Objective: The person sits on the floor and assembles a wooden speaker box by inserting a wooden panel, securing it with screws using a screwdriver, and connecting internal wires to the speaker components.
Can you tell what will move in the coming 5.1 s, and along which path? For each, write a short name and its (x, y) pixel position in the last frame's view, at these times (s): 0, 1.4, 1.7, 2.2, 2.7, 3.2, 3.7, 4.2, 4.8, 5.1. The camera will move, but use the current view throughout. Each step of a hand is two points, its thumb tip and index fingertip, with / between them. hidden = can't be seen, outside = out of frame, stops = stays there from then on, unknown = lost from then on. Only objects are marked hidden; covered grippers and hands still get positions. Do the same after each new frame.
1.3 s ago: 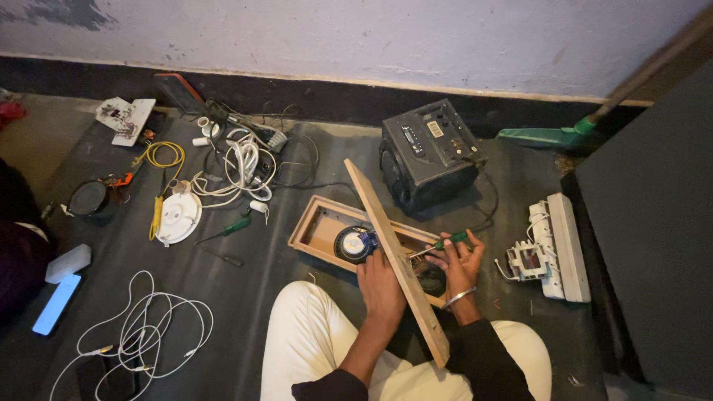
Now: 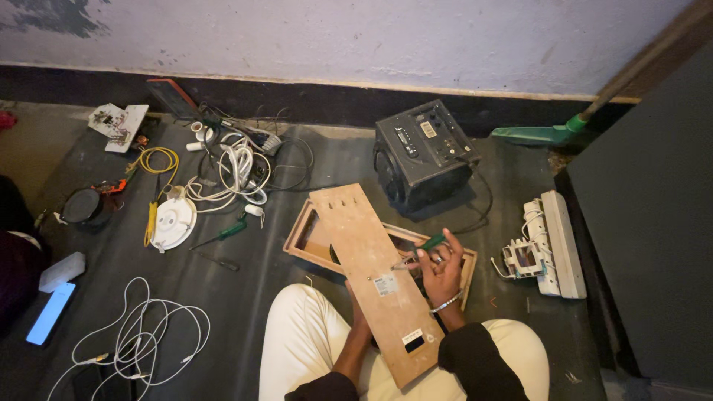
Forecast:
green-handled screwdriver: (424, 247) (406, 256) (405, 257) (408, 252) (406, 255) (399, 253) (399, 260) stops
right hand: (420, 254)/(445, 229) (400, 262)/(417, 242) (402, 265)/(413, 245) (403, 254)/(418, 239) (402, 255)/(418, 245) (401, 256)/(407, 239) (403, 255)/(413, 249) (399, 258)/(408, 249) (398, 258)/(406, 247) (399, 258)/(403, 246)

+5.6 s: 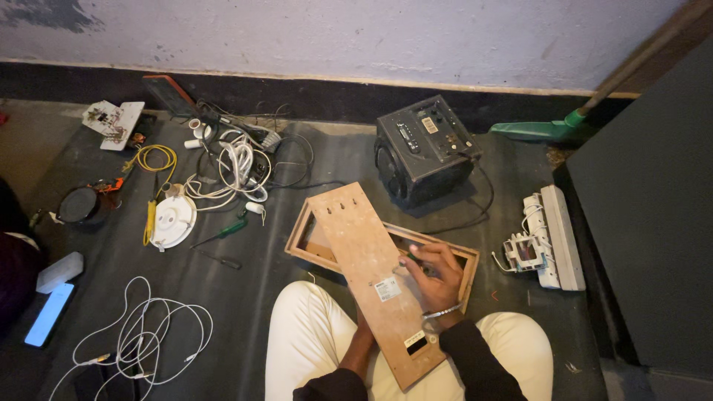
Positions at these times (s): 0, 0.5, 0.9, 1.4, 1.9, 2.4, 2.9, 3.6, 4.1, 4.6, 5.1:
green-handled screwdriver: (404, 262) (407, 262) (407, 262) (409, 263) (412, 264) (409, 265) (413, 261) (417, 262) (417, 256) stops
right hand: (403, 261)/(413, 250) (408, 261)/(410, 247) (411, 261)/(413, 247) (412, 256)/(421, 248) (414, 261)/(425, 249) (419, 258)/(418, 248) (418, 258)/(419, 245) (412, 262)/(422, 247) (415, 263)/(427, 245) stops

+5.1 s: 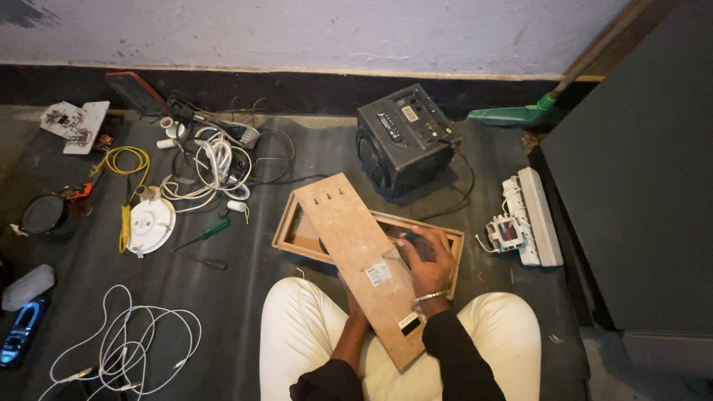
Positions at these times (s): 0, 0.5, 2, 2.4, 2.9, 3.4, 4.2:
left hand: (342, 268)/(364, 254) (374, 273)/(359, 259) unknown

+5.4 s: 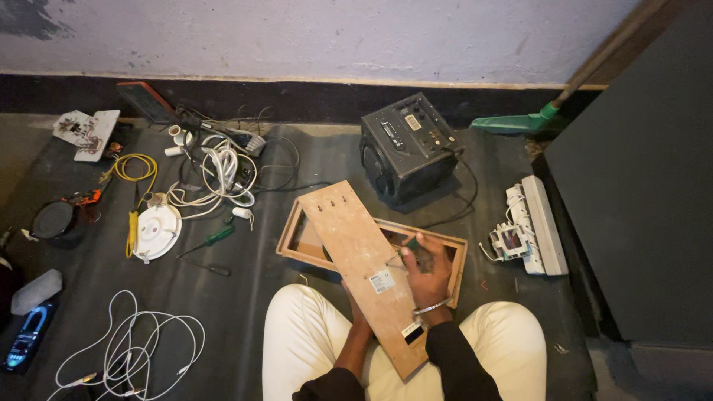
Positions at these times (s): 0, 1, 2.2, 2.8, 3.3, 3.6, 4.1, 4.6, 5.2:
green-handled screwdriver: (407, 248) (402, 249) (398, 250) (403, 249) (406, 248) (402, 251) (402, 250) (410, 246) (425, 248)
left hand: (364, 278)/(357, 265) (383, 284)/(359, 271) (375, 281)/(362, 270) (347, 280)/(367, 265) (373, 278)/(362, 269) (348, 281)/(366, 266) (371, 279)/(362, 269) (368, 279)/(361, 269) (388, 287)/(370, 269)

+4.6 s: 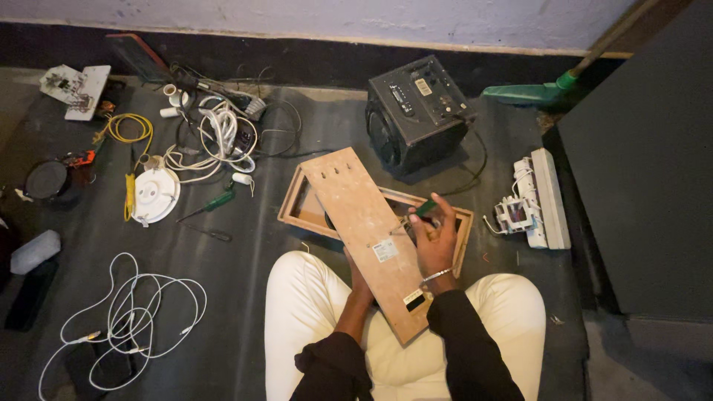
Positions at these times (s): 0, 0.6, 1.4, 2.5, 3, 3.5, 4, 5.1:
wooden back panel with label: (372, 244) (375, 243) (378, 240) (378, 234) (383, 231) (382, 235) (381, 235) (377, 240)
green-handled screwdriver: (418, 214) (432, 216) (395, 240) (410, 232) (416, 230) (410, 232) (398, 233) (402, 235)
left hand: (372, 247)/(365, 237) (392, 255)/(374, 237) (391, 259)/(376, 237) (367, 261)/(370, 261) (364, 258)/(370, 262) (364, 250)/(360, 239) (355, 244)/(363, 240) (381, 255)/(365, 245)
right hand: (414, 221)/(433, 198) (416, 220)/(431, 206) (373, 284)/(401, 222) (381, 266)/(398, 226) (387, 263)/(401, 223) (381, 266)/(404, 220) (374, 272)/(399, 222) (394, 237)/(400, 224)

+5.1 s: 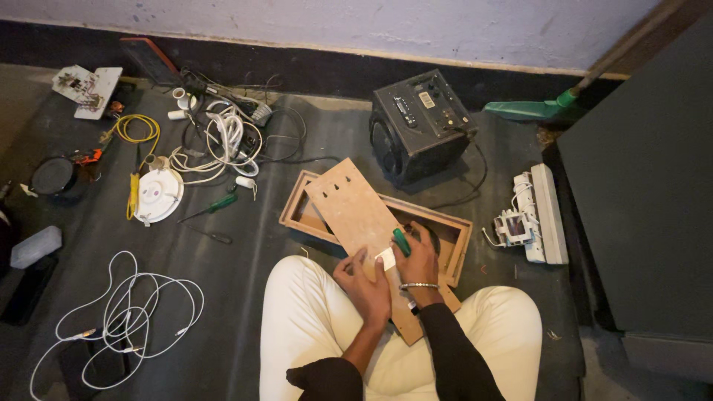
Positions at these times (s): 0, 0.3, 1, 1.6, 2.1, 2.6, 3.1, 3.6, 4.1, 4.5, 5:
left hand: (379, 262)/(364, 251) (377, 258)/(370, 253) (374, 255)/(366, 257) (369, 254)/(366, 253) (366, 253)/(364, 253) (367, 256)/(364, 253) (366, 255)/(364, 254) (367, 255)/(365, 254) (376, 253)/(373, 248) (374, 252)/(373, 246) (361, 246)/(361, 243)
right hand: (393, 245)/(399, 231) (395, 245)/(399, 234) (398, 250)/(396, 236) (400, 243)/(401, 229) (396, 247)/(397, 231) (396, 243)/(398, 233) (390, 241)/(397, 236) (390, 241)/(397, 233) (386, 240)/(386, 241) (377, 249)/(379, 248) (395, 244)/(413, 230)

